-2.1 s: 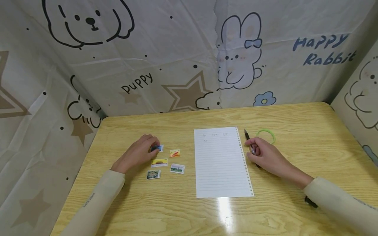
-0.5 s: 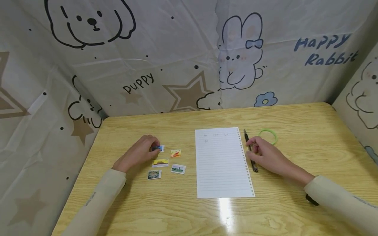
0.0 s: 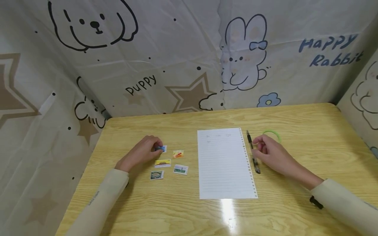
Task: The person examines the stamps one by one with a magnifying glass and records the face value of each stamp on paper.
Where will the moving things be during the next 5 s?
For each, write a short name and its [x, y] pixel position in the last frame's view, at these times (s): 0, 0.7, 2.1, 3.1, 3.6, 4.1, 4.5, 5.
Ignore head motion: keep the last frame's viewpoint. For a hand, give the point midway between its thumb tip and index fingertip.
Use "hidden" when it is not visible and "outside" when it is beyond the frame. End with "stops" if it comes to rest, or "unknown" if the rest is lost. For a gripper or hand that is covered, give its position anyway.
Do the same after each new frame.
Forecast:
green magnifying glass: [272, 137] [272, 137] [272, 141] [269, 137] [260, 132] [245, 129] [230, 126] [209, 127]
right hand: [250, 146] [261, 143] [272, 152] [271, 148] [263, 143] [250, 142] [235, 139] [218, 140]

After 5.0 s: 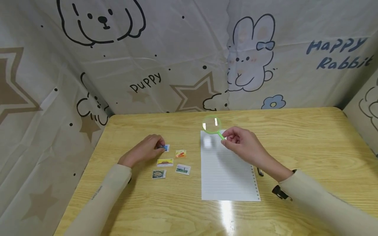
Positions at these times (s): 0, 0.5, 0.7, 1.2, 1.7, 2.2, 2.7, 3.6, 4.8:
green magnifying glass: [214, 127] [194, 131] [189, 133] [176, 140] [170, 145] [169, 148] [171, 146] [195, 134] [239, 131]
right hand: [222, 140] [204, 143] [199, 145] [187, 149] [183, 154] [181, 156] [183, 154] [203, 145] [243, 144]

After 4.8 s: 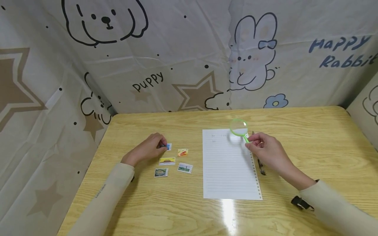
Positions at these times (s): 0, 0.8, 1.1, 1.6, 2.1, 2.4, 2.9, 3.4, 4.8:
black pen: [260, 165] [260, 165] [260, 165] [260, 165] [260, 165] [260, 165] [260, 165] [260, 165] [261, 152]
green magnifying glass: [240, 130] [266, 136] [275, 140] [283, 143] stops
left hand: [167, 147] [167, 147] [167, 147] [167, 147] [168, 146] [169, 145] [178, 146] [189, 153] [208, 161]
right hand: [244, 143] [268, 148] [276, 150] [284, 154] [285, 156] [285, 156] [285, 150] [278, 144] [254, 147]

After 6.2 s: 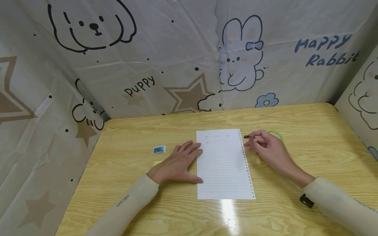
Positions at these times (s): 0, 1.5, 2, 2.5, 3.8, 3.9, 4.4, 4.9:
black pen: [257, 138] [263, 134] [244, 132] [236, 131] stops
right hand: [248, 138] [241, 135] [227, 135] [221, 136] stops

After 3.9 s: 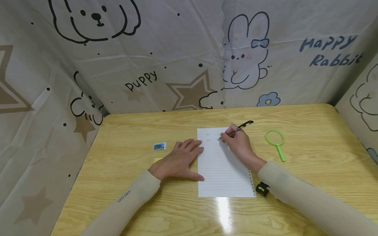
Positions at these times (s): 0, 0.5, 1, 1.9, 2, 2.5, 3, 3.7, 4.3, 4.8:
black pen: [236, 130] [238, 130] [237, 131] [242, 129] [242, 132] [245, 133] [250, 136] [261, 142] [264, 147] [261, 149]
right hand: [222, 135] [224, 135] [224, 134] [226, 130] [228, 128] [237, 128] [243, 130] [251, 140] [253, 148] [251, 152]

